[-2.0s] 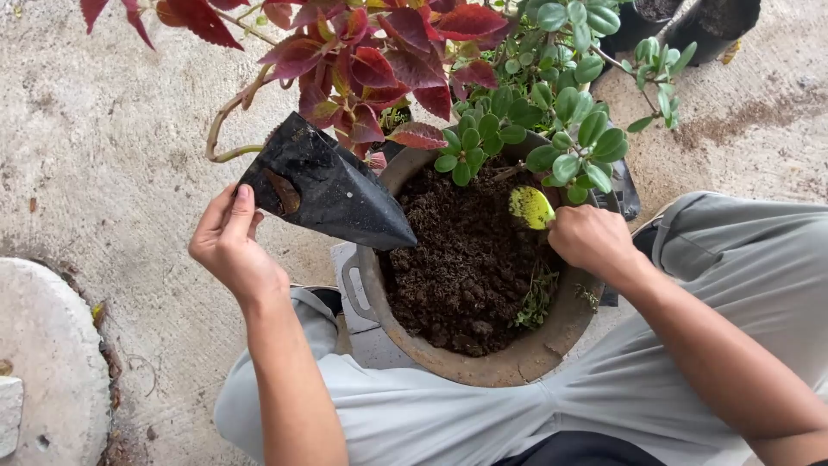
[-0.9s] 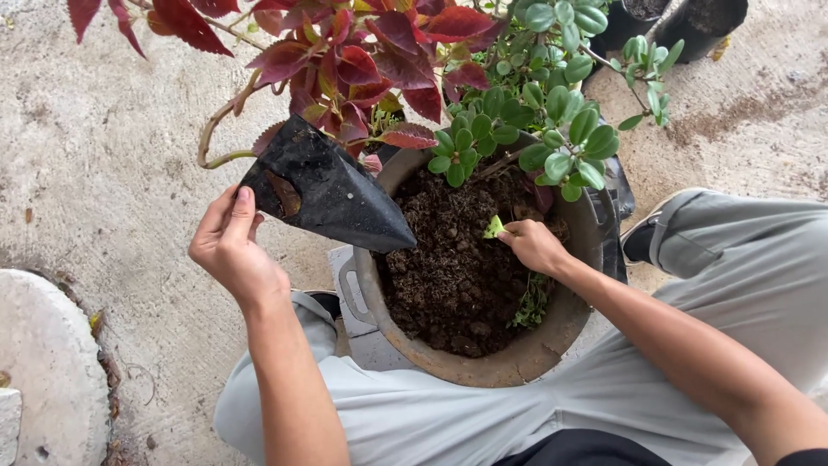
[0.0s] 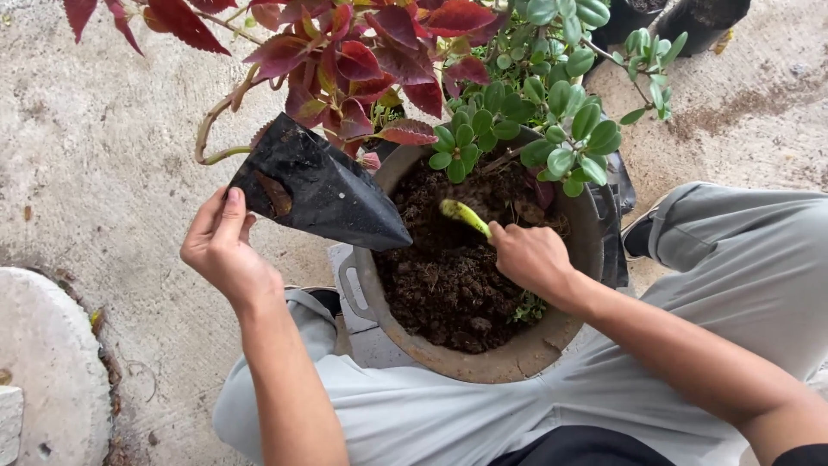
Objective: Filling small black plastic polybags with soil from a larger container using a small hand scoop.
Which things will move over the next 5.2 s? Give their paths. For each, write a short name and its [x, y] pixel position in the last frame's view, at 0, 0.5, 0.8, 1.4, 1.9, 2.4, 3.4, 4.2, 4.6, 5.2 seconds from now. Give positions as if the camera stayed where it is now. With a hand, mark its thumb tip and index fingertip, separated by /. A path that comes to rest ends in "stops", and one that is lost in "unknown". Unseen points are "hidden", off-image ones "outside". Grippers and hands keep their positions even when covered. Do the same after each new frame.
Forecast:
black plastic polybag: [316, 188] [319, 188] [320, 184] [321, 180] [319, 182] [322, 183] [316, 183] [301, 184] [288, 182] [285, 183]
lime green hand scoop: [474, 220] [465, 222] [537, 266] [500, 274] [481, 262] [513, 302] [483, 251] [476, 226] [459, 235] [439, 221]
left hand: [236, 191]/[227, 185] [241, 187]/[233, 182] [242, 186]/[236, 180] [244, 183]/[237, 179] [242, 182]/[236, 180] [247, 184]/[241, 180] [240, 183]/[233, 178] [226, 187]/[221, 183] [209, 189]/[205, 186] [206, 187]/[201, 183]
right hand: [510, 238]/[496, 228] [503, 237]/[494, 232] [561, 268]/[572, 275] [509, 275]/[501, 282] [497, 256]/[492, 275] [524, 295]/[542, 311] [501, 249]/[500, 264] [522, 243]/[512, 232] [501, 243]/[497, 236] [473, 220]/[488, 228]

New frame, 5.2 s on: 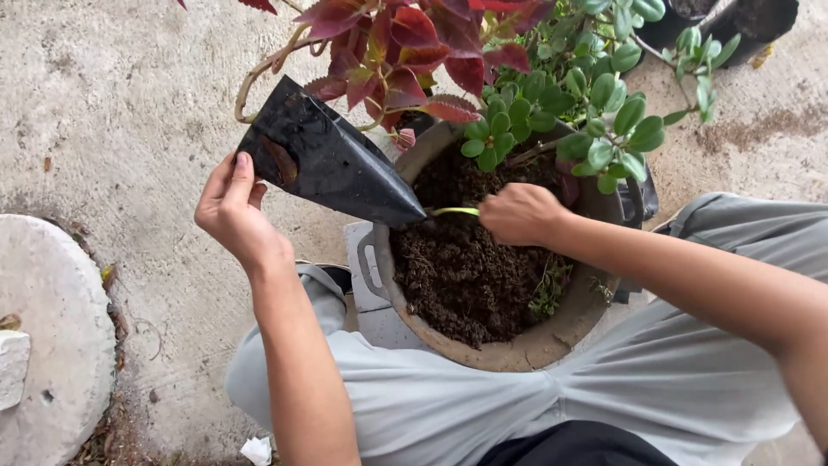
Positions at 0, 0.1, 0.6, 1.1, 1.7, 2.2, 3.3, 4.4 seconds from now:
black plastic polybag: [321, 155] [319, 157] [322, 160] [332, 159] [333, 155] [329, 152] [334, 153] [338, 149]
lime green hand scoop: [462, 211] [487, 198] [474, 214] [441, 261] [518, 209] [515, 210] [507, 188] [531, 249]
left hand: [244, 152]/[238, 147] [245, 154]/[239, 151] [248, 157]/[241, 153] [258, 154]/[252, 151] [256, 149]/[250, 146] [253, 147]/[246, 144] [259, 148]/[251, 144] [263, 143]/[258, 141]
right hand: [497, 213]/[511, 222] [529, 201]/[540, 208] [505, 225]/[514, 229] [470, 265]/[449, 257] [541, 198]/[527, 205] [568, 166]/[579, 213] [537, 219]/[522, 190] [548, 254]/[540, 258]

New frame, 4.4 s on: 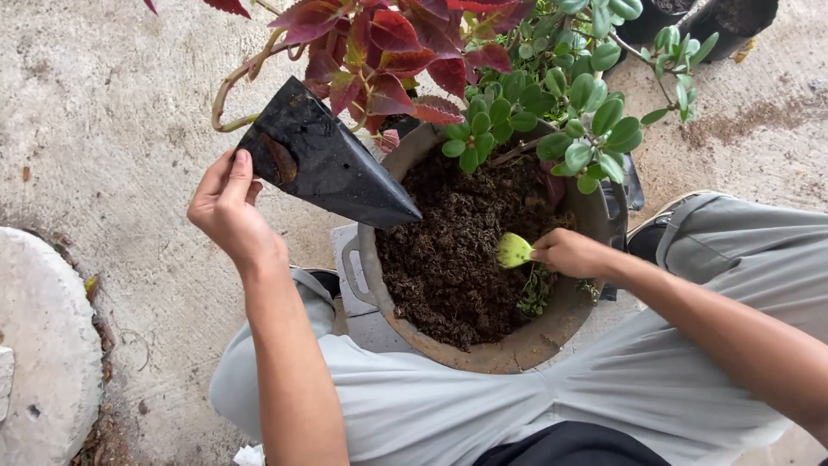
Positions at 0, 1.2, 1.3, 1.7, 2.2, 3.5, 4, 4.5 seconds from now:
black plastic polybag: [321, 155] [472, 213] [475, 213] [475, 205] [403, 180] [483, 183] [466, 178] [470, 184]
lime green hand scoop: [519, 251] [550, 252] stops
left hand: [243, 151]/[238, 149] [474, 213]/[467, 203] [463, 205]/[459, 197] [448, 199]/[446, 188] [361, 164]/[356, 157] [403, 179]/[410, 182] [405, 192]/[380, 159] [402, 205]/[404, 182]
right hand: [538, 253]/[531, 258] [489, 214]/[491, 205] [494, 211]/[497, 204] [490, 213]/[493, 207] [510, 211]/[507, 205] [537, 175]/[536, 159] [537, 218]/[530, 199] [527, 190]/[531, 143]

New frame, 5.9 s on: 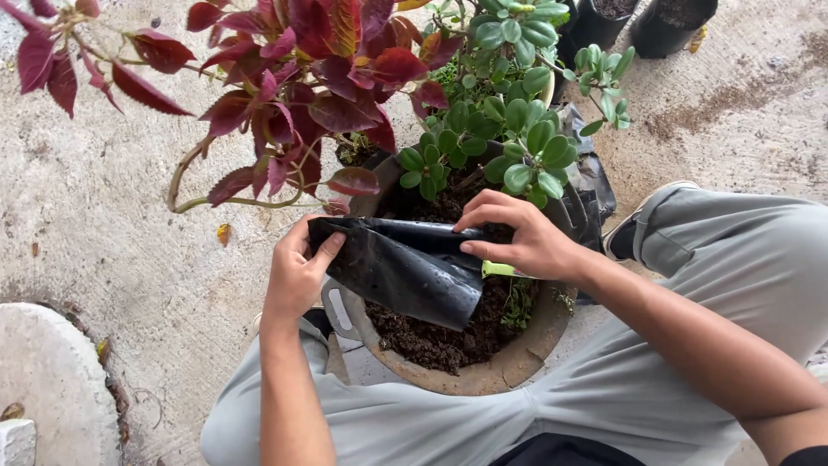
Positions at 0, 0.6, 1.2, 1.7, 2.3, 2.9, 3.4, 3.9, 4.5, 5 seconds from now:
black plastic polybag: [401, 268] [424, 258] [411, 215] [418, 214] [410, 204] [384, 214] [407, 234] [403, 226] [447, 224] [731, 100]
left hand: [347, 235]/[349, 228] [394, 251]/[374, 225] [362, 215]/[348, 205] [395, 250]/[364, 207] [374, 235]/[342, 188] [402, 267]/[420, 228] [383, 233]/[358, 201] [364, 217]/[347, 201] [393, 229]/[372, 192] [379, 240]/[381, 233]
right hand: [463, 250]/[456, 232] [477, 239]/[465, 208] [477, 212]/[470, 165] [467, 208]/[471, 196] [473, 220]/[484, 212] [450, 261]/[422, 195] [466, 208]/[451, 179] [461, 185]/[460, 173] [500, 176]/[501, 161] [823, 47]/[825, 25]

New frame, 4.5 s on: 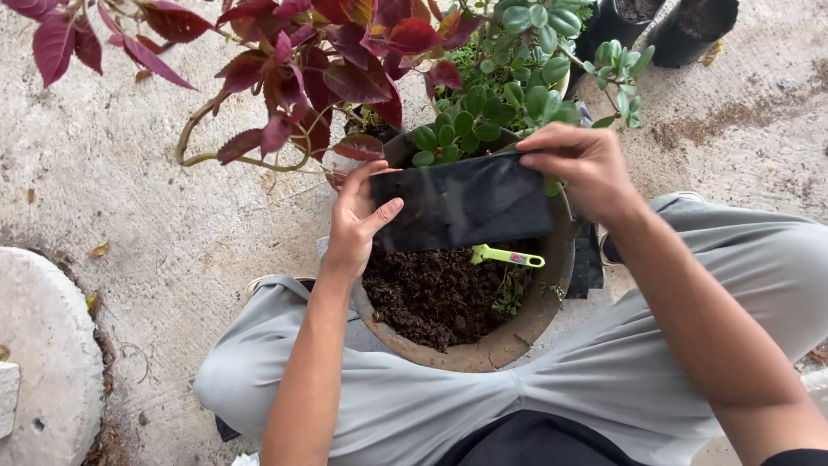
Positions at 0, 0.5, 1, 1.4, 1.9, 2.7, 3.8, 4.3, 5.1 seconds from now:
black plastic polybag: [459, 203] [751, 108] [646, 140] [608, 186] [608, 166] stops
brown wooden stick: hidden hidden hidden hidden hidden hidden [478, 162] [478, 162] [480, 215]
left hand: [405, 203]/[388, 164] [388, 216]/[390, 209] [379, 210]/[379, 199] [379, 213]/[379, 200] [394, 215]/[396, 204] [369, 234]/[401, 199] [338, 238]/[345, 228] [346, 233]/[352, 225] [459, 231]/[455, 202]
right hand: [516, 162]/[519, 146] outside [669, 174]/[678, 160] [610, 220]/[612, 228] [645, 121]/[659, 103] [584, 208]/[607, 220] [508, 245]/[507, 240] [509, 179]/[505, 158] [481, 227]/[478, 211]

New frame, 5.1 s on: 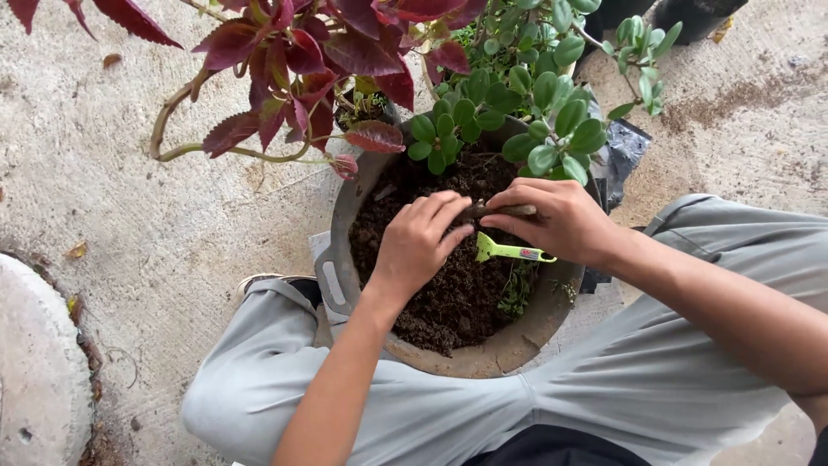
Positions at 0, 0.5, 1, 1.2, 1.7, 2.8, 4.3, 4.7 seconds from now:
brown wooden stick: [489, 210] [479, 217] [378, 194] [352, 196] [330, 188] [316, 179] stops
black plastic polybag: [596, 277] [596, 277] [596, 277] [596, 277] [572, 243] [644, 206] [461, 197] [455, 188]
left hand: [467, 228]/[462, 196] [479, 222]/[475, 204] [380, 188]/[374, 175] [321, 181]/[318, 174] [286, 159]/[288, 166] [375, 205]/[364, 230] [417, 206]/[405, 210] [412, 201]/[415, 172]
right hand: [492, 224]/[489, 207] [487, 221]/[490, 208] [637, 93]/[639, 99] [650, 119]/[663, 129] [569, 225]/[582, 228] [631, 164]/[611, 157] [493, 186]/[494, 154] [495, 172]/[513, 147]

